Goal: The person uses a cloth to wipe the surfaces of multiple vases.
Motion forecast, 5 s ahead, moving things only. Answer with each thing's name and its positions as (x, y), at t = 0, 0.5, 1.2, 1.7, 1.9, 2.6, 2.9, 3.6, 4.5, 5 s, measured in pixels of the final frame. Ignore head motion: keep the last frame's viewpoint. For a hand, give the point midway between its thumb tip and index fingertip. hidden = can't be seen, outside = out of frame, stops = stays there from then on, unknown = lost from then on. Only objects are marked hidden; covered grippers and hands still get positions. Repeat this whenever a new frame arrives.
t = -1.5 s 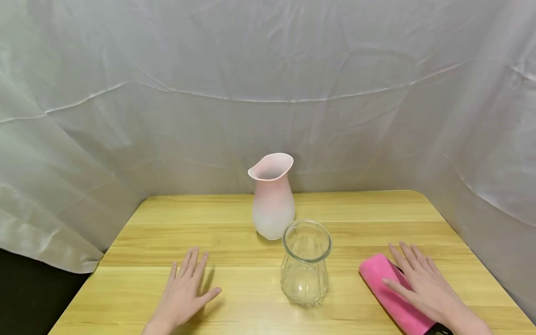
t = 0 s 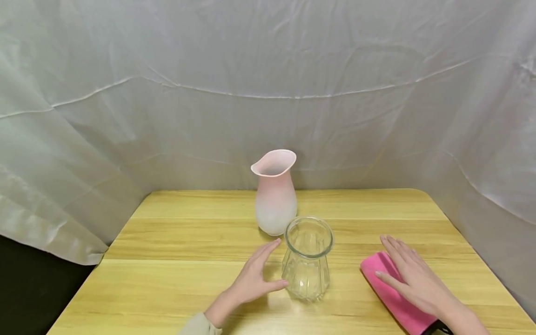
rolled pink cloth: (392, 295) (392, 295) (389, 293) (388, 293) (387, 292) (347, 260) (338, 267) (339, 275) (343, 285) (333, 270)
left hand: (286, 260) (293, 260) (296, 261) (297, 260) (297, 260) (293, 257) stops
right hand: (380, 254) (383, 254) (377, 262) (371, 263) (371, 260) (339, 245) (330, 255) (329, 267) (332, 279) (326, 260)

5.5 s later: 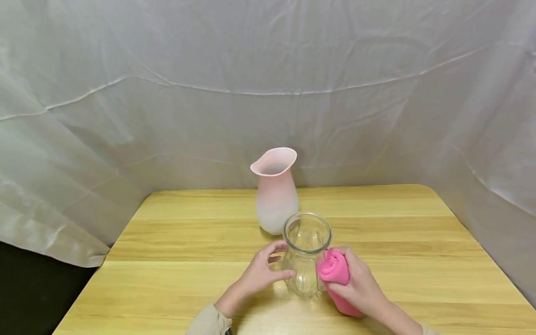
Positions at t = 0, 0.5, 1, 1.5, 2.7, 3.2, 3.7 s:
rolled pink cloth: (337, 277) (342, 282) (346, 283) (352, 271) stops
right hand: (329, 267) (331, 275) (335, 273) (345, 252) (347, 249) (345, 251) (342, 252)

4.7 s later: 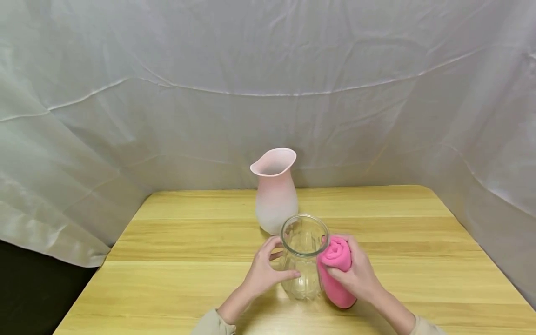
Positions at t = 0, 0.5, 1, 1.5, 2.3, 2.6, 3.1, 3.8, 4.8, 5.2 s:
rolled pink cloth: (336, 265) (334, 272) (336, 275) (336, 273) (340, 278) (340, 282) (339, 282) (348, 274) stops
right hand: (329, 254) (328, 262) (329, 266) (325, 261) (327, 269) (326, 274) (325, 278) (341, 250) stops

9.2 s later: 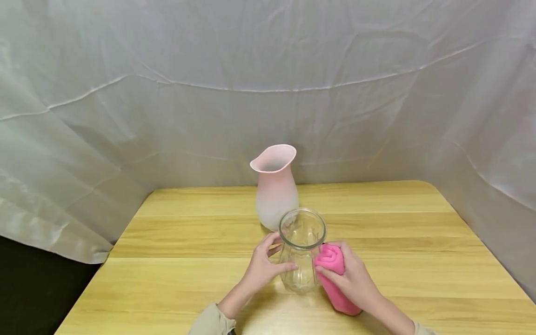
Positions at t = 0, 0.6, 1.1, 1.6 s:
rolled pink cloth: (333, 273) (337, 278) (343, 282) (350, 273)
right hand: (322, 257) (323, 268) (329, 270) (342, 247)

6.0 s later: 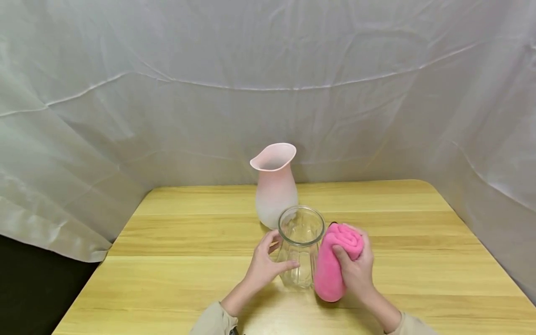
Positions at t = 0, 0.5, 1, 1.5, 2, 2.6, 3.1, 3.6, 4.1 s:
rolled pink cloth: (333, 261) (329, 266) (330, 273) (341, 286) (347, 277) (348, 275) (345, 274) (343, 274) (341, 274)
right hand: (336, 235) (327, 243) (324, 249) (328, 259) (340, 249) (340, 248) (338, 248) (336, 248) (334, 249)

